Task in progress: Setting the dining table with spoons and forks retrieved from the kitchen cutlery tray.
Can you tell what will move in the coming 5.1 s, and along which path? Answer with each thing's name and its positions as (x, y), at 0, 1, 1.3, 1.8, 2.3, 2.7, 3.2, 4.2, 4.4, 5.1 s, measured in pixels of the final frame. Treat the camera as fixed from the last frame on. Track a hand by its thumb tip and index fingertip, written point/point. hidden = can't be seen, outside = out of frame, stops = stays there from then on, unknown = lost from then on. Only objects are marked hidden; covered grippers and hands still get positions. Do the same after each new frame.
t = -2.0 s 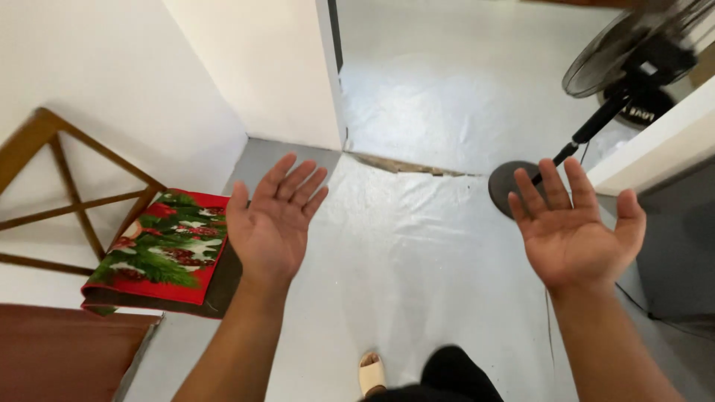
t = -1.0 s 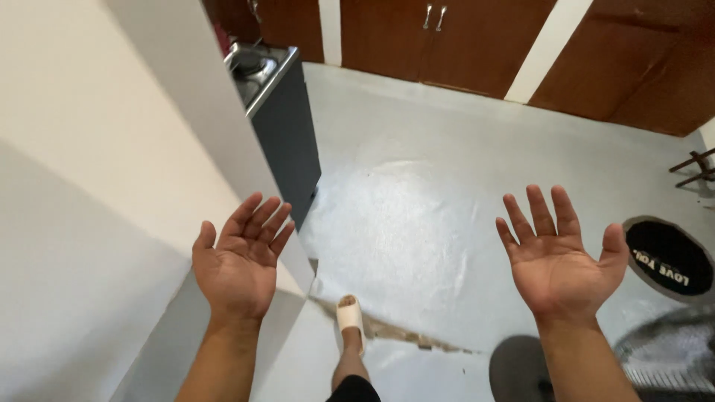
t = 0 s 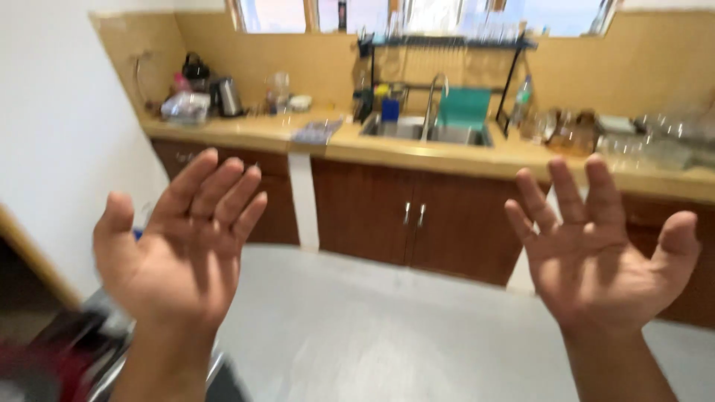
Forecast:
metal spoon: hidden hidden hidden hidden (323, 122) (323, 122) (326, 133) (350, 112) (364, 117) (418, 160)
left hand: (109, 195)/(210, 161) (263, 96)/(293, 92) (270, 77)/(294, 78) (271, 70)/(286, 72) (290, 74)/(304, 76) (321, 113)/(321, 117) (328, 137)/(324, 138) (341, 117)/(351, 116) (354, 121)/(363, 121) (405, 155)/(417, 152)
right hand: (695, 214)/(594, 174) (501, 90)/(486, 83) (460, 81)/(455, 72) (418, 65)/(415, 57) (384, 69)/(372, 70) (368, 89)/(360, 93) (364, 100)/(358, 105) (366, 98)/(362, 101) (376, 102)/(374, 105) (422, 154)/(434, 156)

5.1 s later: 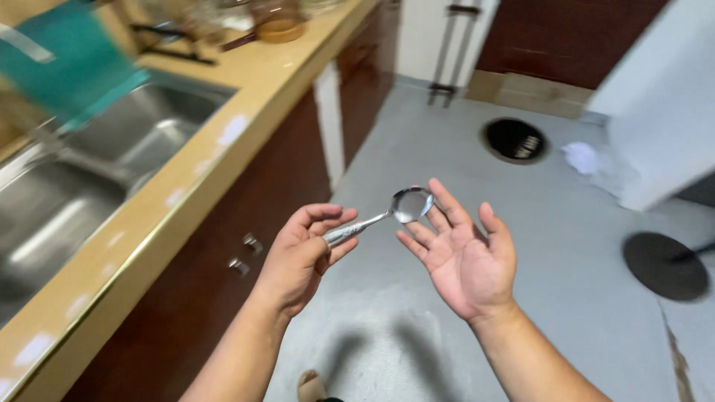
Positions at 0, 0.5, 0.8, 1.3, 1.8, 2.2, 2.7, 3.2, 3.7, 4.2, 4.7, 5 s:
metal spoon: (380, 218) (610, 173) outside outside outside outside outside outside outside outside outside outside
left hand: (332, 239)/(338, 208) (551, 163)/(572, 149) (683, 155)/(711, 142) outside outside outside outside outside outside outside outside outside
right hand: (487, 204)/(427, 181) outside/(665, 173) outside outside outside outside outside outside outside outside outside outside

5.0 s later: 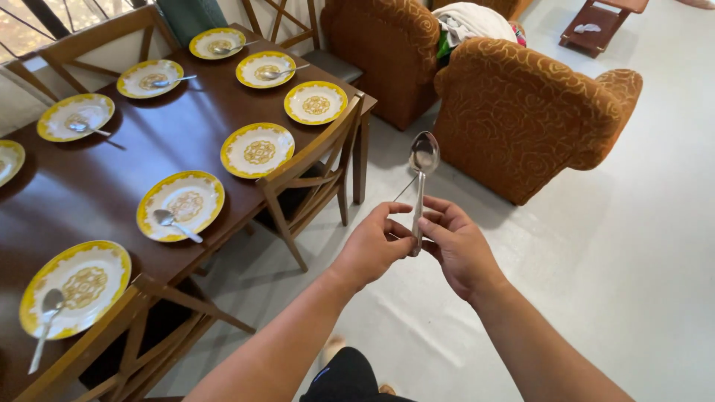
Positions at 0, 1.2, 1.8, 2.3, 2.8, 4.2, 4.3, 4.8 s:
metal spoon: (421, 188) (338, 45) (332, 96) (331, 85) (333, 77) hidden hidden hidden
left hand: (415, 238)/(409, 210) (276, 69)/(293, 61) (291, 104)/(295, 102) (289, 106)/(292, 103) (282, 115)/(282, 102) (255, 207)/(234, 173) (240, 234)/(218, 194) outside
right hand: (425, 217)/(420, 202) (352, 68)/(344, 72) (340, 108)/(336, 110) (342, 93)/(338, 97) (359, 33)/(345, 43) (300, 16)/(277, 30) (282, 27)/(259, 42) (159, 154)/(132, 193)

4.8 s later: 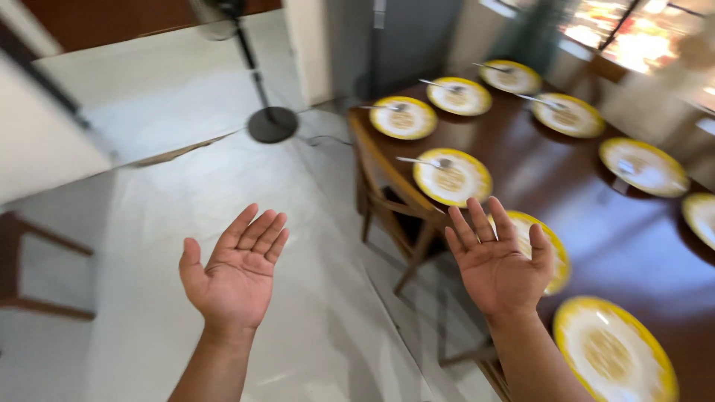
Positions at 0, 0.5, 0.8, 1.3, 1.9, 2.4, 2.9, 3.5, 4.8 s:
left hand: (188, 240)/(256, 210) (72, 198)/(130, 161) (59, 154)/(106, 120) (25, 114)/(60, 93) outside outside outside outside outside
right hand: (538, 225)/(491, 202) (360, 94)/(330, 92) (309, 39)/(281, 44) (240, 13)/(218, 20) outside outside outside outside outside

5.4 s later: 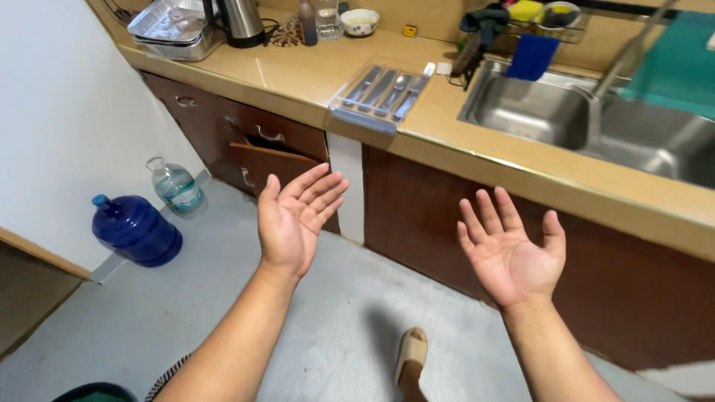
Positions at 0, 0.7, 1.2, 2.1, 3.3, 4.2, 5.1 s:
metal spoon: (394, 93) (394, 93) (394, 93) (403, 90) (404, 87) (593, 211) outside
left hand: (270, 177)/(327, 167) (381, 103)/(379, 107) (403, 101)/(398, 99) (402, 99)/(395, 101) (402, 98)/(398, 100) (567, 210)/(581, 216) outside
right hand: (552, 210)/(499, 191) (470, 97)/(443, 104) (461, 113)/(450, 120) (459, 111)/(451, 116) (462, 112)/(452, 117) (638, 220)/(639, 209) unknown

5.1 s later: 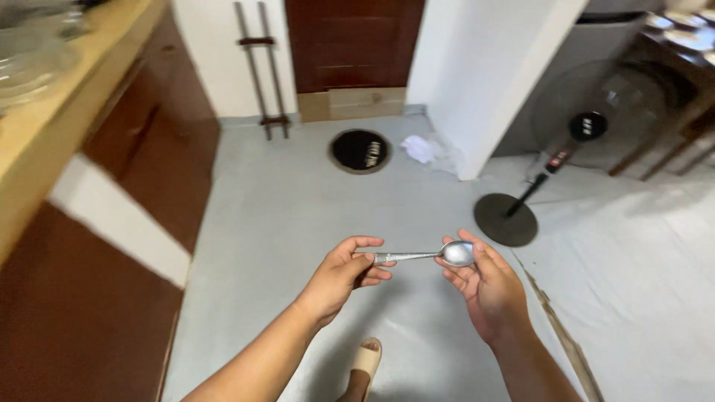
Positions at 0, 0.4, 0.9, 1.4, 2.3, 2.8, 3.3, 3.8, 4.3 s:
metal spoon: (428, 256) (519, 171) (661, 168) outside outside outside outside outside outside
left hand: (370, 253)/(381, 243) (471, 159)/(479, 153) (604, 153)/(612, 153) outside outside outside outside outside outside
right hand: (480, 245)/(460, 234) (575, 179)/(553, 170) outside/(701, 172) outside outside outside outside outside outside

